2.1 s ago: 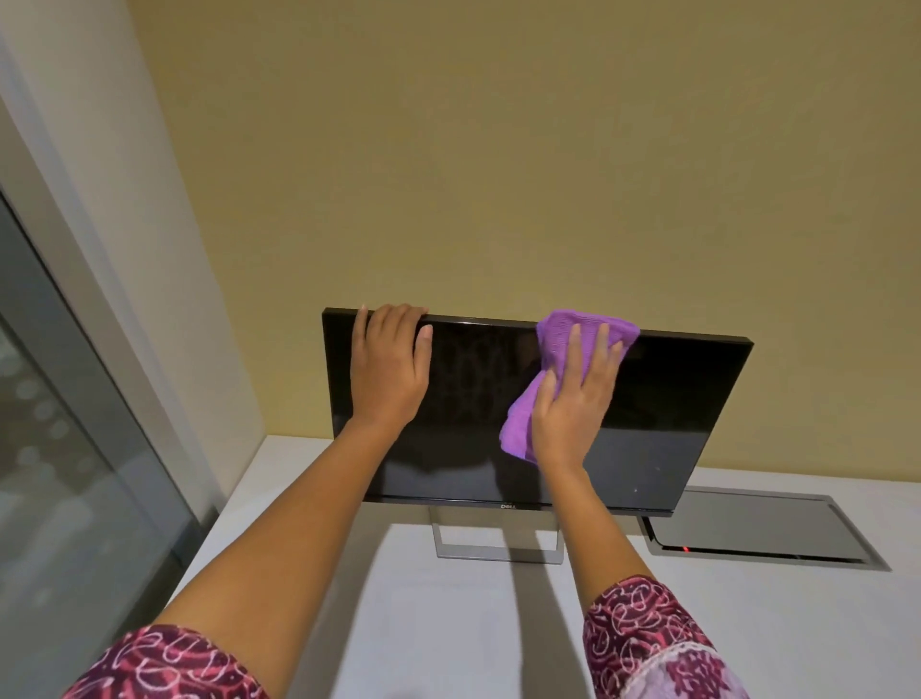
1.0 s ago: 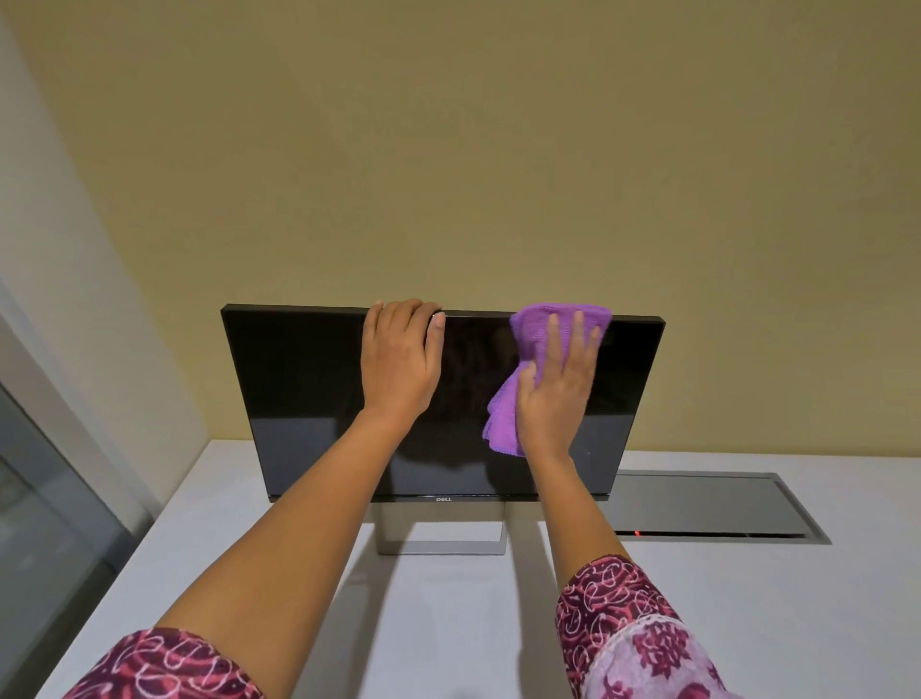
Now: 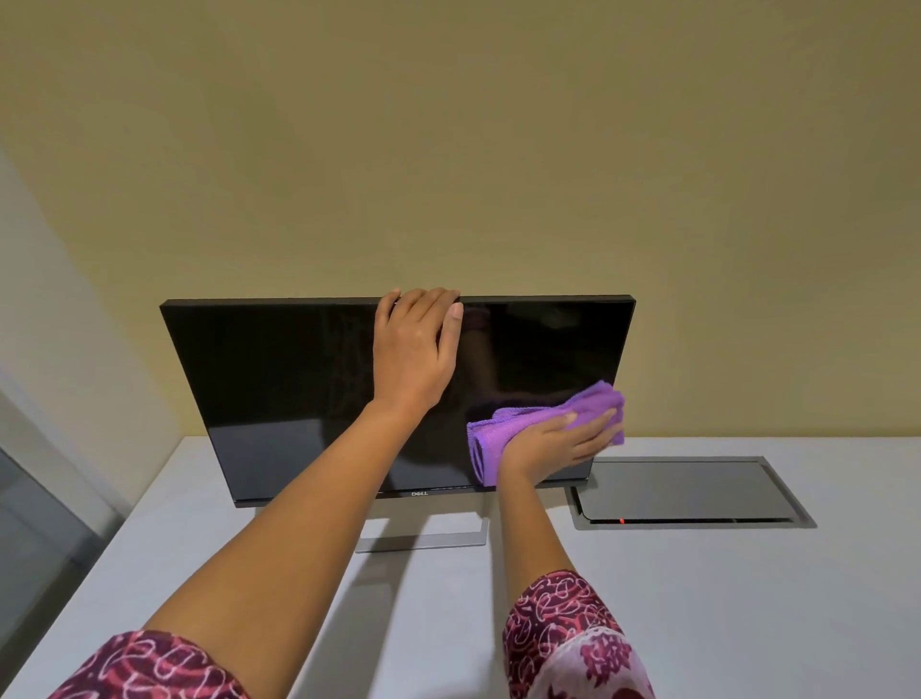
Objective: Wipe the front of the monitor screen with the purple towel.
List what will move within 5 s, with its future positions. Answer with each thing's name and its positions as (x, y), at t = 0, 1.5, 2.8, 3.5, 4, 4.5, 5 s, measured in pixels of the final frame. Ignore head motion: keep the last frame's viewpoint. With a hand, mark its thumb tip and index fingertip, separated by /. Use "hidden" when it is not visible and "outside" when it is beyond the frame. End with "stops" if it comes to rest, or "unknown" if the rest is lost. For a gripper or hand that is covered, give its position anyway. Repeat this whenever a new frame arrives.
purple towel: (544, 431) (531, 504) (559, 548) (616, 555) (593, 548) (601, 545) (561, 543)
right hand: (572, 411)/(604, 408) (566, 480)/(594, 476) (559, 513)/(583, 486) (587, 536)/(591, 495) (563, 530)/(576, 479) (578, 525)/(592, 482) (588, 514)/(616, 496)

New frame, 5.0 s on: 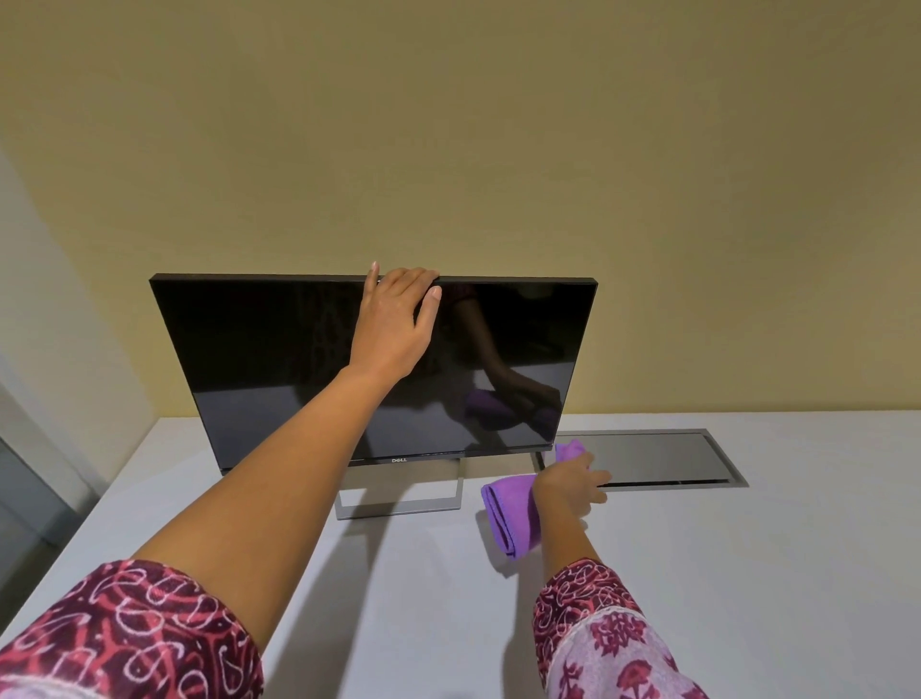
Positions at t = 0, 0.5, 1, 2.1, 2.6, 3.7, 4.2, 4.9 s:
purple towel: (530, 502) (515, 508) (488, 513) (447, 514) (433, 516) (374, 528) (318, 532) (308, 527)
left hand: (431, 284)/(432, 270) (432, 287)/(432, 274) (384, 281)/(392, 272) (339, 281)/(351, 273) (320, 284)/(335, 275) (263, 279)/(285, 275) (253, 284)/(277, 274) (224, 287)/(250, 273)
right hand: (553, 474)/(578, 458) (514, 461)/(532, 441) (487, 467)/(506, 442) (450, 460)/(469, 440) (404, 496)/(415, 452) (386, 474)/(395, 461) (318, 480)/(322, 460) (306, 472)/(319, 456)

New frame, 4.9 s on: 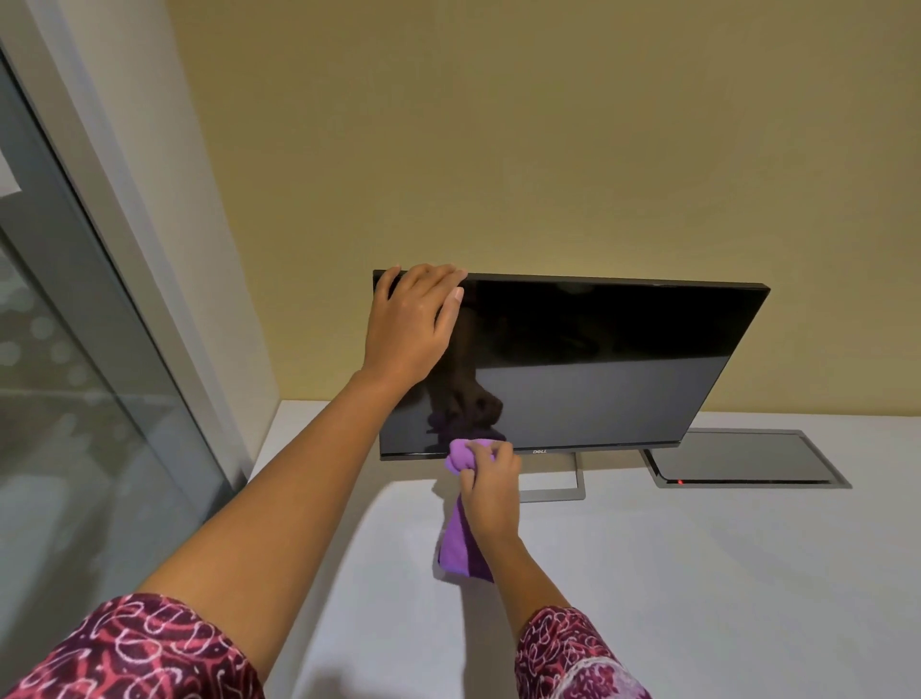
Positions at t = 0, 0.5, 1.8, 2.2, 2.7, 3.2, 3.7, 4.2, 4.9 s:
purple towel: (469, 513) (462, 517) (389, 525) (399, 520) (395, 517) (412, 504) (418, 515) (424, 533) (450, 332)
left hand: (450, 288)/(457, 273) (372, 272)/(398, 263) (365, 277)/(394, 265) (367, 279)/(395, 268) (367, 279)/(395, 270) (368, 281)/(394, 269) (365, 280)/(393, 270) (368, 277)/(395, 269) (363, 272)/(385, 256)
right hand: (464, 461)/(471, 446) (456, 469)/(457, 453) (378, 468)/(378, 454) (381, 476)/(381, 454) (377, 478)/(376, 452) (386, 522)/(378, 471) (396, 540)/(396, 484) (387, 469)/(394, 459) (420, 321)/(419, 271)

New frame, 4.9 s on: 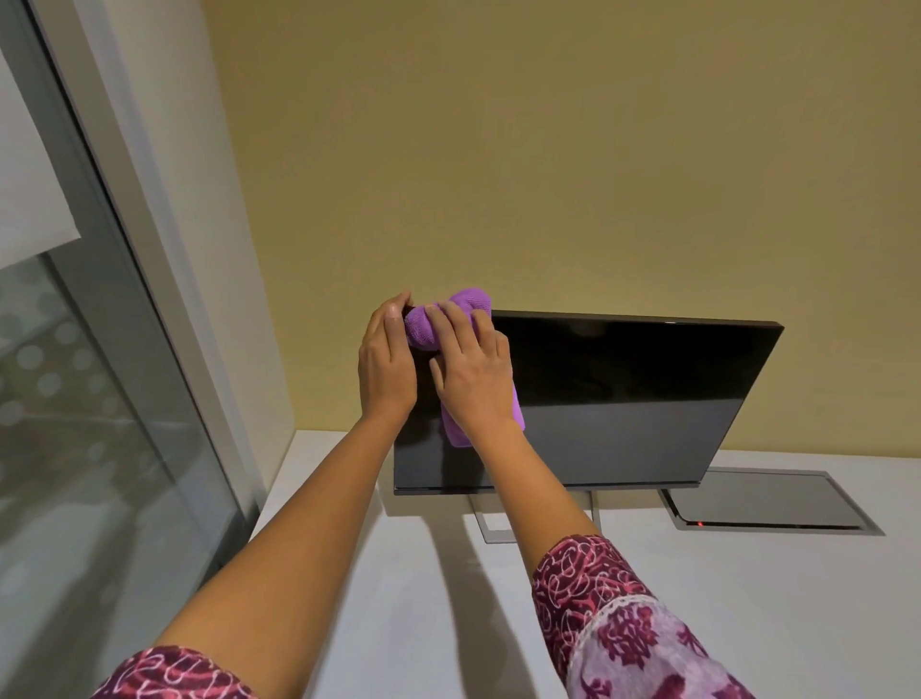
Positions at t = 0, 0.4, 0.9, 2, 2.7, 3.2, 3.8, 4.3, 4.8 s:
purple towel: (469, 368) (461, 374) (458, 400) (447, 414) (464, 482) (535, 475) (625, 365) (714, 375) (661, 465)
left hand: (387, 310)/(407, 294) (348, 295)/(398, 286) (323, 286)/(399, 307) (321, 283)/(400, 308) (319, 285)/(398, 308) (384, 290)/(419, 291) (559, 314)/(540, 312) (557, 317)/(542, 314) (551, 319)/(540, 312)
right hand: (440, 356)/(440, 309) (440, 385)/(410, 340) (399, 405)/(383, 378) (394, 428)/(384, 408) (437, 511)/(408, 507) (505, 468)/(488, 437) (633, 342)/(620, 309) (745, 357)/(766, 315) (711, 446)/(715, 442)

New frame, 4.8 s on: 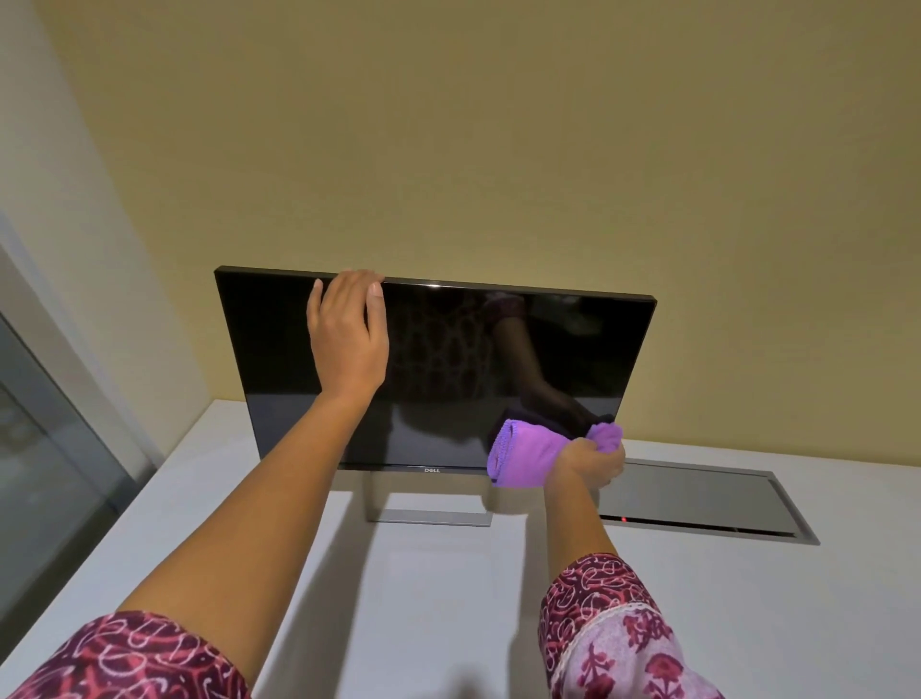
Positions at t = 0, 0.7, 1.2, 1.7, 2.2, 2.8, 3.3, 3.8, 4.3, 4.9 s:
purple towel: (547, 453) (479, 458) (411, 449) (345, 553) (386, 545) (386, 554) (388, 527) (390, 538) (401, 557) (455, 569)
left hand: (364, 284)/(374, 279) (362, 292)/(374, 282) (361, 294)/(377, 280) (319, 291)/(342, 271) (293, 400)/(286, 356) (296, 534)/(311, 494) (319, 548)/(315, 514) (312, 546)/(310, 517) (311, 545)/(311, 517) (313, 538)/(319, 507)
right hand: (598, 435)/(608, 430) (514, 461)/(526, 458) (452, 458)/(468, 461) (366, 489)/(371, 487) (362, 513)/(375, 474) (358, 525)/(371, 493) (359, 506)/(369, 471) (362, 501)/(374, 481) (371, 543)/(372, 520) (441, 533)/(448, 512)

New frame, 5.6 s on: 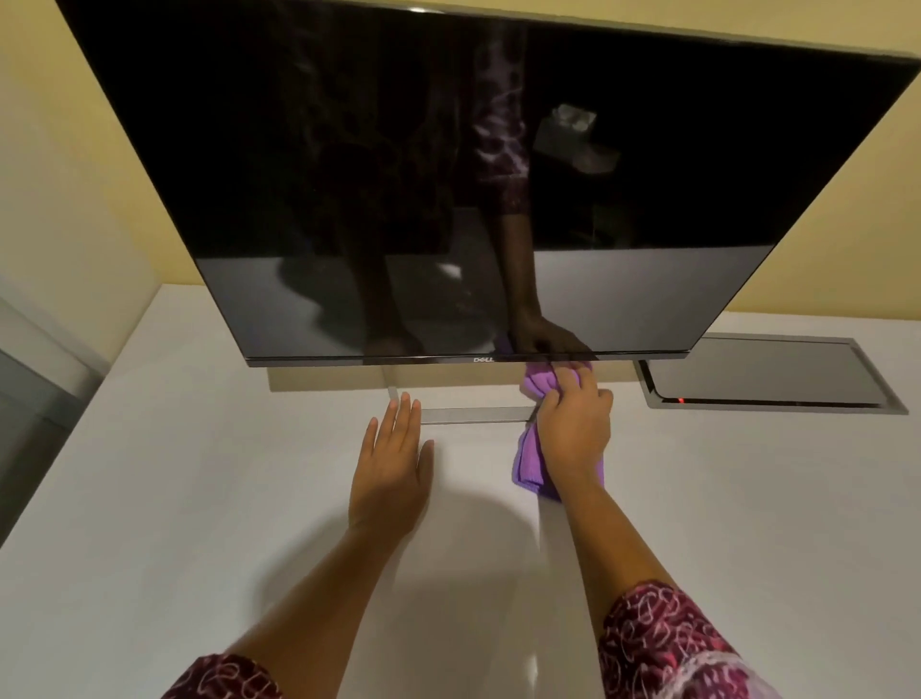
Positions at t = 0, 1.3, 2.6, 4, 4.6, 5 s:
purple towel: (555, 431) (559, 481) (431, 445) (536, 477) (596, 513) (720, 545)
left hand: (434, 439)/(417, 408) (430, 438)/(413, 408) (386, 459)/(371, 422) (379, 462)/(373, 441) (443, 469)/(426, 422) (567, 521)/(521, 442)
right hand: (551, 382)/(562, 370) (546, 428)/(547, 401) (392, 422)/(390, 380) (528, 436)/(545, 405) (587, 475)/(598, 427) (704, 507)/(711, 455)

